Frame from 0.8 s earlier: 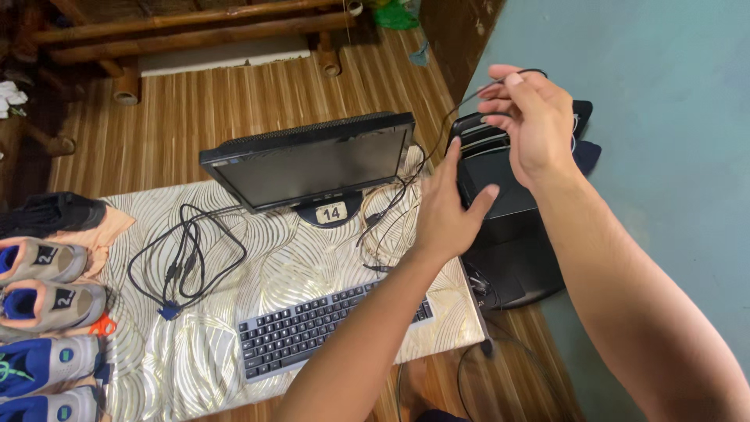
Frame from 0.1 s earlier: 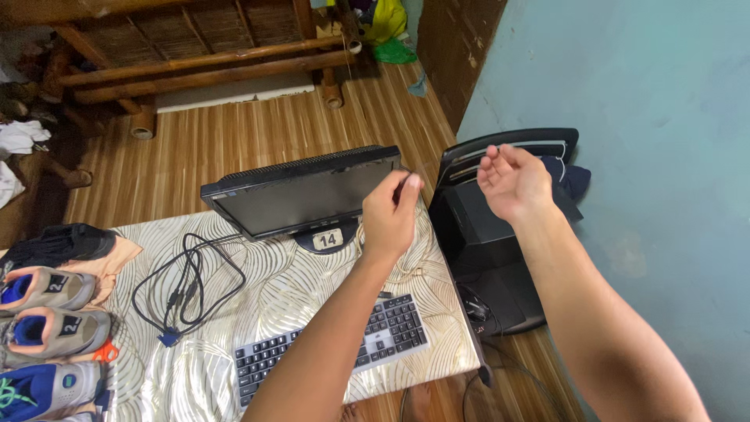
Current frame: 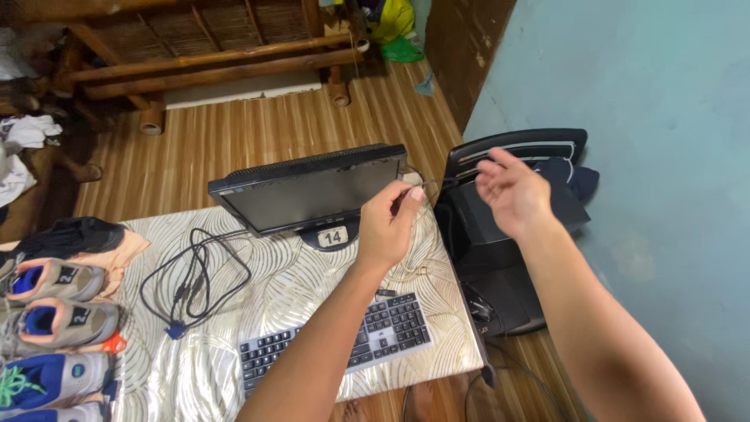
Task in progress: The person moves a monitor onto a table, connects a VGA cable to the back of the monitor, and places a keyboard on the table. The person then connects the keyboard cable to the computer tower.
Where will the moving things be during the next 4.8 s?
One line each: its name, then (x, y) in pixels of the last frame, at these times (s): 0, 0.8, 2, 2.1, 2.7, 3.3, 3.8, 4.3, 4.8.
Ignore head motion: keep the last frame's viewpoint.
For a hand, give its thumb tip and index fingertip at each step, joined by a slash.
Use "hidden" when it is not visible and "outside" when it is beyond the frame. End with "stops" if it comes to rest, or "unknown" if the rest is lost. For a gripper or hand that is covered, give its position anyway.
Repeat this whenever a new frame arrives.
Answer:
thin black USB keyboard cable: (427, 188) (347, 274) (277, 296) (261, 295) (259, 277) (309, 262) stops
black VGA cable with blue plug: (193, 281) (193, 281) (193, 281) (193, 281) (193, 281) (193, 281) (196, 276) (216, 238) (211, 242)
left hand: (418, 189)/(421, 196) (258, 251)/(272, 254) (169, 281)/(185, 275) (143, 279)/(161, 273) (166, 234)/(177, 230) (196, 242)/(190, 234) (203, 314)/(172, 312) (232, 266)/(203, 268) (248, 290)/(214, 280)
right hand: (494, 176)/(486, 155) (438, 230)/(429, 233) (350, 291)/(352, 280) (332, 297)/(336, 276) (276, 290)/(274, 263) (259, 280)/(272, 246) (226, 292)/(253, 264) (257, 262)/(269, 252) (378, 297)/(381, 286)

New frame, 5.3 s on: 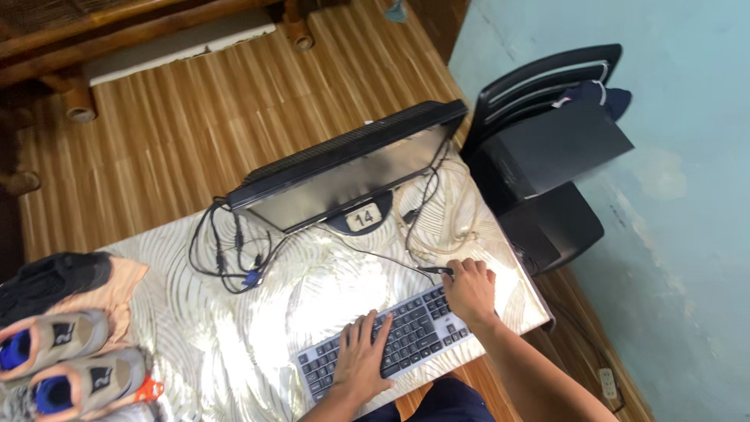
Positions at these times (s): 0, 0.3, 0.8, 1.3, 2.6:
left hand: (393, 389)/(387, 312) (404, 359)/(387, 300) (503, 233)/(481, 207) (507, 161)/(463, 163) (509, 155)/(468, 158)
right hand: (443, 276)/(448, 266) (465, 270)/(467, 263) (585, 201)/(592, 196) (603, 135)/(618, 124) (583, 125)/(575, 134)

